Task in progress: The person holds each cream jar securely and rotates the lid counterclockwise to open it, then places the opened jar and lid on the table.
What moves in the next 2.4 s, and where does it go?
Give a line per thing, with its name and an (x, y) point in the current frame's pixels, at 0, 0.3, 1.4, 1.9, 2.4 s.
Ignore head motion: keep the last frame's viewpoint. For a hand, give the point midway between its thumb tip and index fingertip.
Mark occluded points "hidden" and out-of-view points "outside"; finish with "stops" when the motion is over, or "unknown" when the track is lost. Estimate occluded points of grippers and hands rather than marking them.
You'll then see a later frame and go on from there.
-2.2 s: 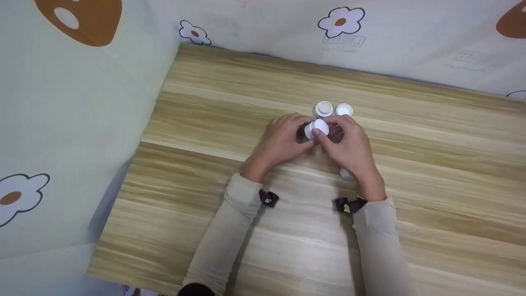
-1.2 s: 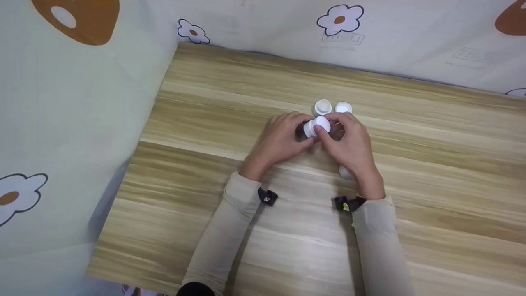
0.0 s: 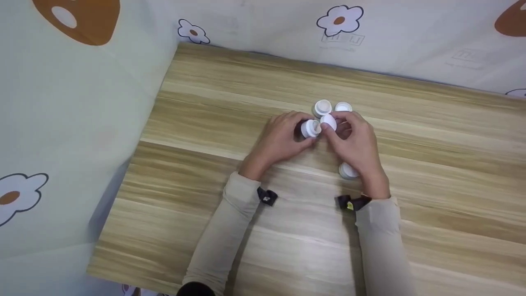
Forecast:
round white jar lid: (328, 123) (332, 122) (339, 128) stops
right hand: (323, 124) (328, 124) (333, 132) (338, 134) (338, 137)

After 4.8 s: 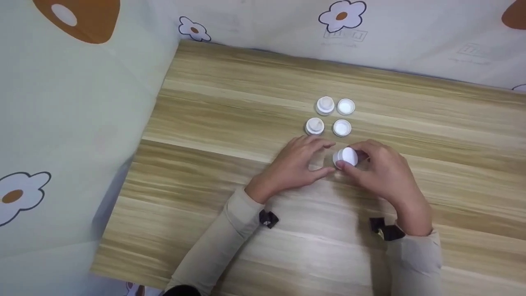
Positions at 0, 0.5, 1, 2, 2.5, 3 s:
small white cream jar: (343, 160) (332, 142) (336, 128) (331, 128) stops
round white jar lid: (348, 156) (340, 138) (343, 124) (337, 123) stops
left hand: (330, 159) (330, 145) (335, 132) (329, 131) stops
right hand: (339, 162) (332, 143) (337, 127) (334, 128) stops

